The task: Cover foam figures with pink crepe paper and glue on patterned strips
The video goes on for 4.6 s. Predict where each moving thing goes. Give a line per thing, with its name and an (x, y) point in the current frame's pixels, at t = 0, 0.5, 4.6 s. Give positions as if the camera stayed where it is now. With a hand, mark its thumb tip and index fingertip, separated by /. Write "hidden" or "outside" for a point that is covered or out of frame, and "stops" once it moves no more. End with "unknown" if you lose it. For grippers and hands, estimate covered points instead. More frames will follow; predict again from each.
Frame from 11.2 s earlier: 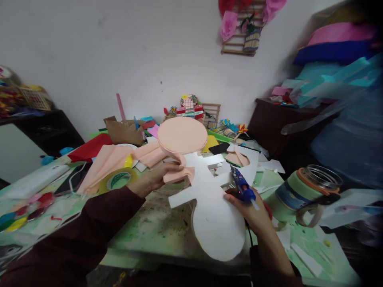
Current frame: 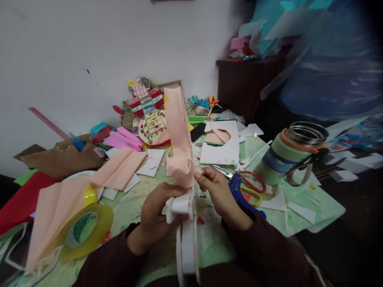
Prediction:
foam figure with pink crepe paper and patterned strips: (181, 179) (173, 175) (176, 169)
left hand: (190, 213)/(185, 196) (187, 208)/(178, 195) (165, 192)/(169, 190)
right hand: (194, 173)/(201, 183) (194, 185)/(188, 179) (206, 211)/(203, 173)

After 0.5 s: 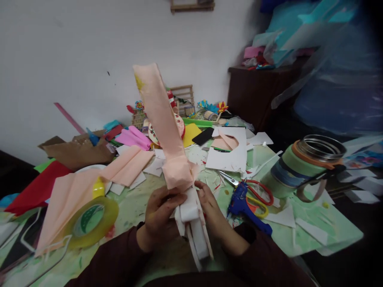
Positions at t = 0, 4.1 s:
left hand: (192, 211)/(184, 198) (173, 193)/(176, 192)
right hand: (200, 189)/(194, 183) (211, 217)/(210, 178)

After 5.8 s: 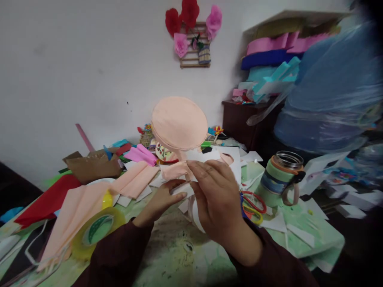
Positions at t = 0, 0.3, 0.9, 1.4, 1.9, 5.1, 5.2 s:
foam figure with pink crepe paper and patterned strips: (189, 162) (193, 161) (189, 157) (170, 149) (181, 134) (162, 166) (160, 165)
left hand: (188, 193)/(187, 182) (192, 197)/(191, 184) (186, 195)/(187, 180) (176, 184)/(175, 170) (163, 186)/(165, 175) (162, 196)/(162, 190) (160, 196)/(160, 191)
right hand: (198, 192)/(186, 171) (181, 193)/(189, 167) (197, 176)/(208, 155) (184, 198)/(182, 173) (185, 182)/(191, 170) (191, 142)/(192, 138) (182, 152)/(186, 147)

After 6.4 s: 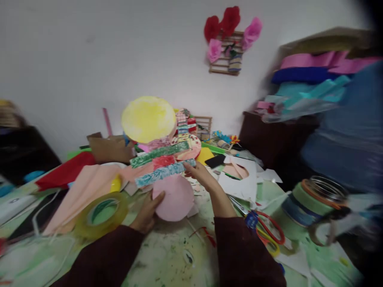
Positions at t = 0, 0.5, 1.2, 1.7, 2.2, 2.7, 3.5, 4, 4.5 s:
foam figure with pink crepe paper and patterned strips: (162, 158) (174, 159) (188, 164) (174, 174) (166, 175) (165, 174) (167, 175) (188, 176) (219, 193)
left hand: (161, 192)/(159, 184) (169, 200)/(171, 199) (163, 196)/(161, 196) (158, 189)/(161, 188) (150, 187)/(156, 182) (154, 188)/(156, 184) (157, 195)/(158, 187) (162, 203)/(164, 193) (145, 193)/(158, 193)

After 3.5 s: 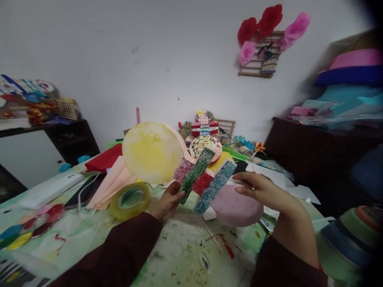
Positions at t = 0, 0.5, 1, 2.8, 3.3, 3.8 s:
foam figure with pink crepe paper and patterned strips: (196, 175) (217, 180) (254, 205) (242, 154) hidden hidden
left hand: (186, 192)/(185, 184) (189, 201)/(190, 192) (176, 188)/(186, 191) (183, 210)/(193, 200) (188, 198)/(186, 210) (182, 162)/(185, 166)
right hand: (236, 189)/(231, 181) (273, 175)/(266, 172) (292, 156)/(275, 151) (241, 196)/(226, 193) unknown

